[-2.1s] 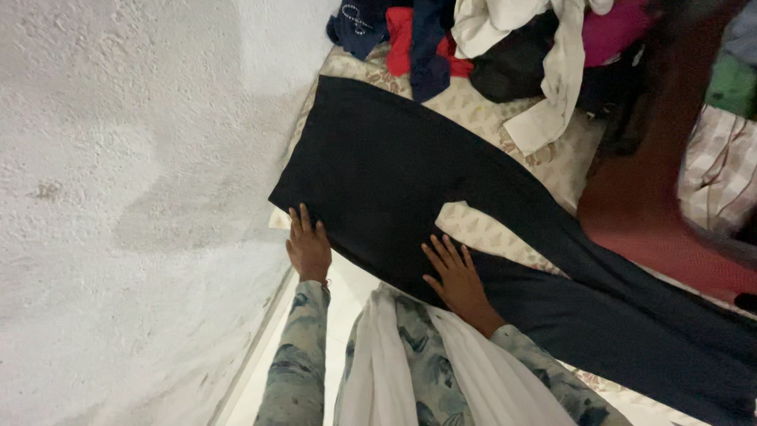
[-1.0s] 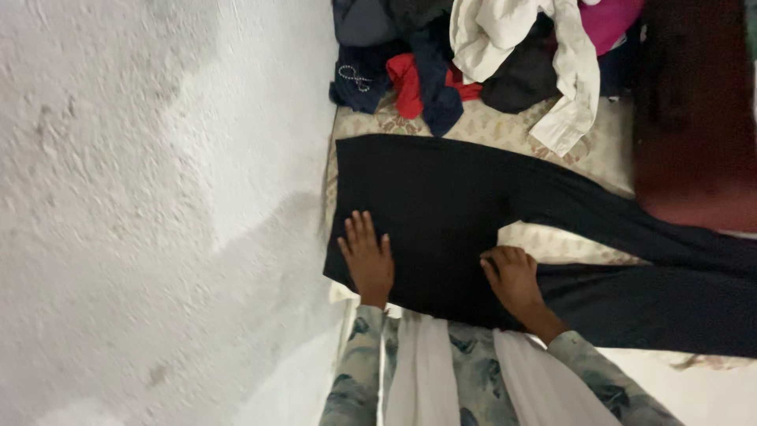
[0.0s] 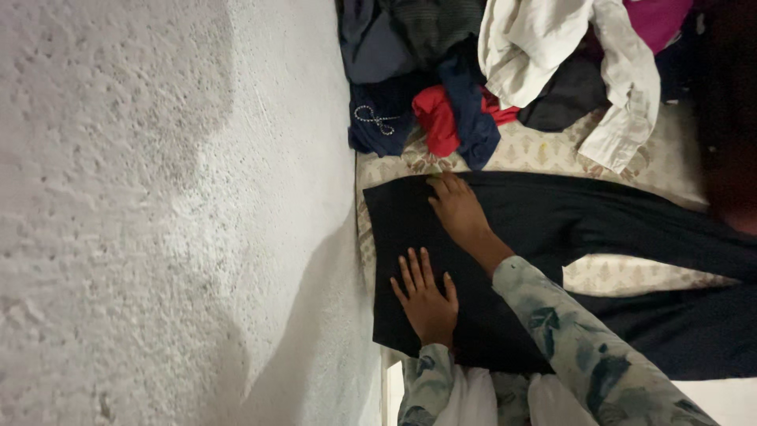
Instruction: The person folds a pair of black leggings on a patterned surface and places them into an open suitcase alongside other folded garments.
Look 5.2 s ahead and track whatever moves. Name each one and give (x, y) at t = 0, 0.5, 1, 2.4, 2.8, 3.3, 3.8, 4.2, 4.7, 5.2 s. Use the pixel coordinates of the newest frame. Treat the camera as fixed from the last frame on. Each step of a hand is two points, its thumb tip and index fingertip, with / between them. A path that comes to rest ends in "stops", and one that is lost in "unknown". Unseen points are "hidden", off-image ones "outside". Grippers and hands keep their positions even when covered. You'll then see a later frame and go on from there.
black leggings: (558, 237) (557, 241) (554, 238) (572, 314) (565, 313) (576, 317) (631, 299) (639, 299) (627, 291) (612, 295)
left hand: (445, 274)/(421, 249) (445, 273)/(421, 248) (445, 270)/(421, 246) (387, 332)/(385, 322) (383, 324)/(370, 314) (439, 327)/(434, 316) (521, 328)/(522, 323) (523, 344)/(521, 339) (504, 358)/(505, 354) (493, 365)/(493, 357)
right hand: (431, 201)/(430, 181) (414, 195)/(412, 173) (413, 206)/(414, 190) (416, 357)/(412, 348) (415, 357)/(406, 349) (500, 316)/(496, 307) (539, 297)/(537, 289) (572, 266)/(569, 270) (633, 315)/(640, 320) (618, 337)/(629, 350)

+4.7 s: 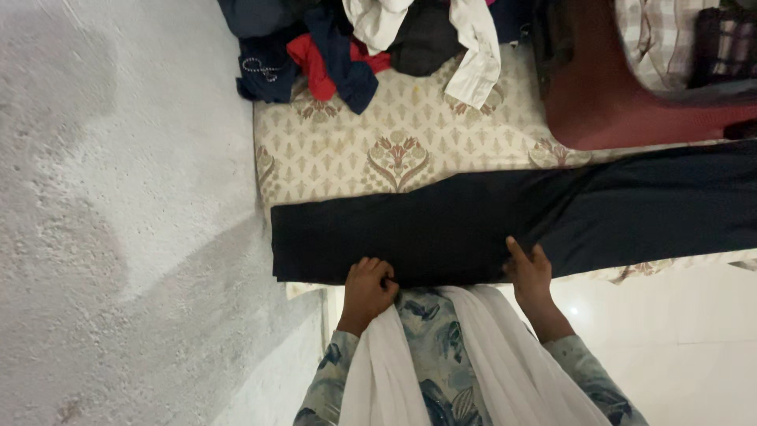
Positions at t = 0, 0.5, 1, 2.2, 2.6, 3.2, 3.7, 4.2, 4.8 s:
black leggings: (503, 221) (493, 228) (503, 223) (533, 212) (533, 216) (527, 220) (515, 216) (515, 219) (522, 229)
left hand: (388, 281)/(389, 278) (383, 291)/(383, 284) (420, 277)/(419, 269) (560, 248)/(559, 236) (555, 262)/(552, 260) (560, 270)/(552, 267) (552, 272)/(543, 266) (556, 273)/(544, 267) (645, 253)/(638, 251)
right hand: (509, 241)/(517, 247) (501, 265)/(511, 276) (513, 256)/(520, 255) (601, 229)/(597, 232) (597, 255)/(592, 258) (620, 238)/(628, 239) (615, 238)/(627, 243) (613, 238)/(623, 246) (650, 240)/(638, 239)

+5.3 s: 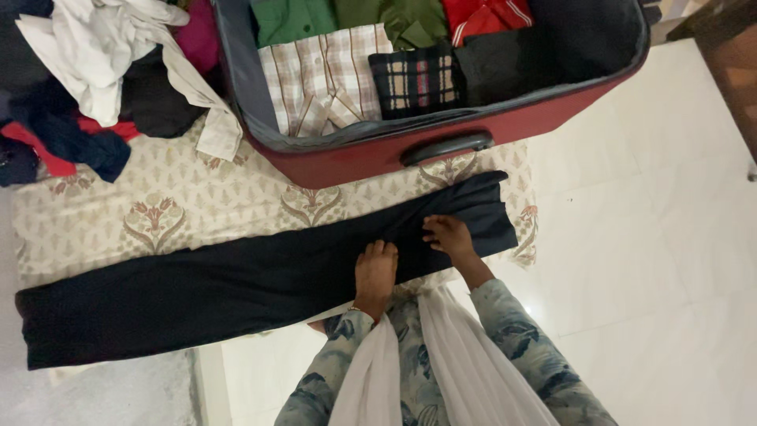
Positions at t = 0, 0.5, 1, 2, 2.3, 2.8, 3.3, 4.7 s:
black leggings: (284, 278) (284, 274) (282, 273) (280, 275) (281, 273) (280, 270) (282, 269) (256, 275)
left hand: (396, 252)/(393, 250) (402, 265)/(400, 257) (402, 279)/(401, 273) (403, 285)/(398, 280) (403, 284)/(400, 279) (400, 285)/(397, 278) (398, 284)/(400, 276) (347, 267)/(346, 259)
right hand: (430, 222)/(428, 221) (445, 189)/(449, 194) (507, 206)/(510, 199) (511, 227)/(524, 223) (505, 205)/(518, 203) (491, 204)/(507, 202) (502, 191)/(517, 187) (381, 269)/(378, 260)

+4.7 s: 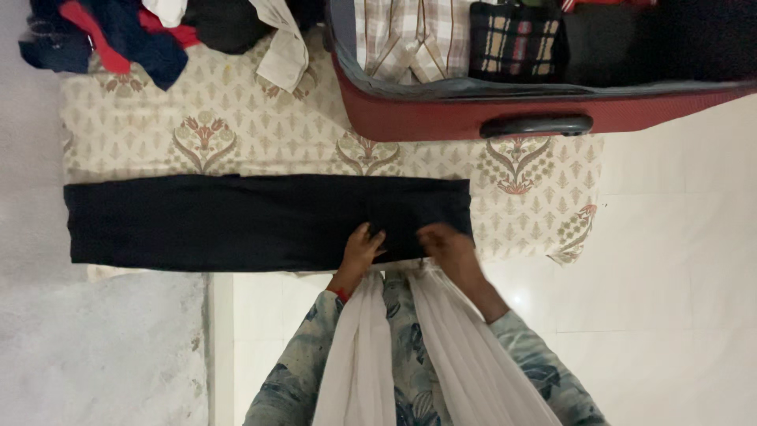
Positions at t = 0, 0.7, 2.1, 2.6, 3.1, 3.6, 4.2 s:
left hand: (384, 232)/(382, 224) (358, 243)/(350, 214) (444, 213)/(437, 201) (451, 207)/(438, 198) (447, 191)/(436, 173) (436, 217)/(434, 205) (413, 222)/(410, 210)
right hand: (425, 241)/(423, 231) (465, 207)/(462, 196) (451, 230)/(456, 218) (457, 233)/(459, 221) (455, 228)/(458, 215) (459, 207)/(464, 199) (450, 215)/(454, 207)

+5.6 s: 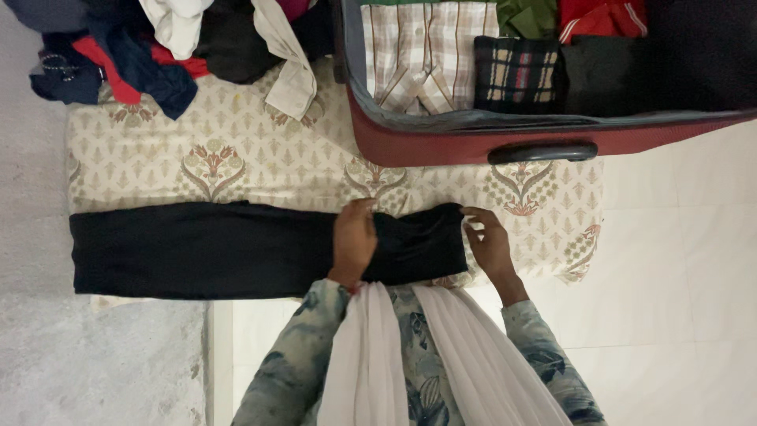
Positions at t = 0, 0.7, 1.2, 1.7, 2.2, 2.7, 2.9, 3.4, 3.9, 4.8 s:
black leggings: (293, 251) (294, 252) (297, 252) (292, 253) (295, 258) (330, 252) (336, 252) (328, 250) (335, 244) (336, 255)
left hand: (368, 215)/(373, 201) (366, 250)/(345, 228) (357, 250)/(343, 233) (370, 244)/(362, 237) (463, 266)/(464, 251) (434, 218)/(426, 201) (436, 220)/(424, 204) (429, 216)/(424, 206) (388, 216)/(384, 201) (376, 251)/(373, 235)
right hand: (465, 225)/(464, 210) (440, 225)/(441, 214) (375, 242)/(373, 230) (371, 254)/(376, 235) (447, 254)/(453, 229) (572, 218)/(573, 216) (586, 214)/(587, 206) (578, 212)/(579, 206) (573, 214)/(577, 204) (407, 226)/(406, 218)

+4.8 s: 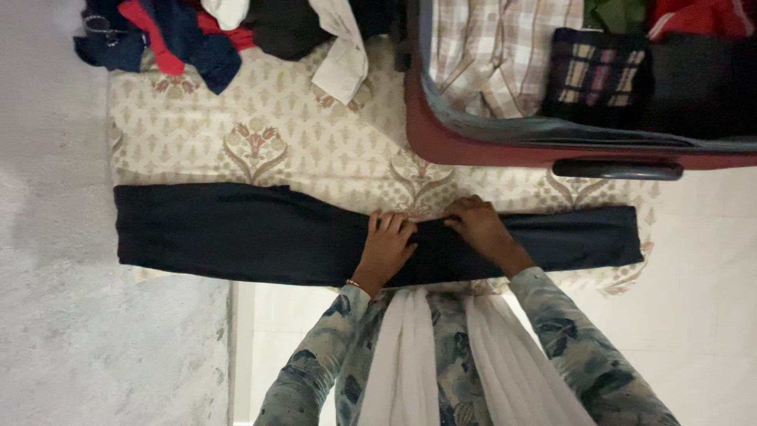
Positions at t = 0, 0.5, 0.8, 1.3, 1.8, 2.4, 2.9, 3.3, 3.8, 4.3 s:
black leggings: (373, 246) (369, 249) (360, 247) (359, 243) (352, 246) (346, 248) (344, 248) (340, 250) (345, 237) (357, 237)
left hand: (414, 246)/(412, 230) (362, 227)/(352, 221) (353, 231)/(346, 222) (337, 212)/(325, 209) (306, 232)/(312, 216) (294, 236)/(310, 224) (287, 225)/(287, 214) (276, 201)/(271, 200) (249, 175)/(245, 178) (269, 174)/(260, 171)
right hand: (448, 223)/(448, 214) (445, 208)/(448, 205) (425, 218)/(424, 201) (408, 206)/(411, 200) (390, 216)/(391, 206) (368, 212)/(373, 203) (350, 232)/(353, 225) (337, 227)/(339, 217) (353, 210)/(351, 196) (434, 214)/(433, 202)

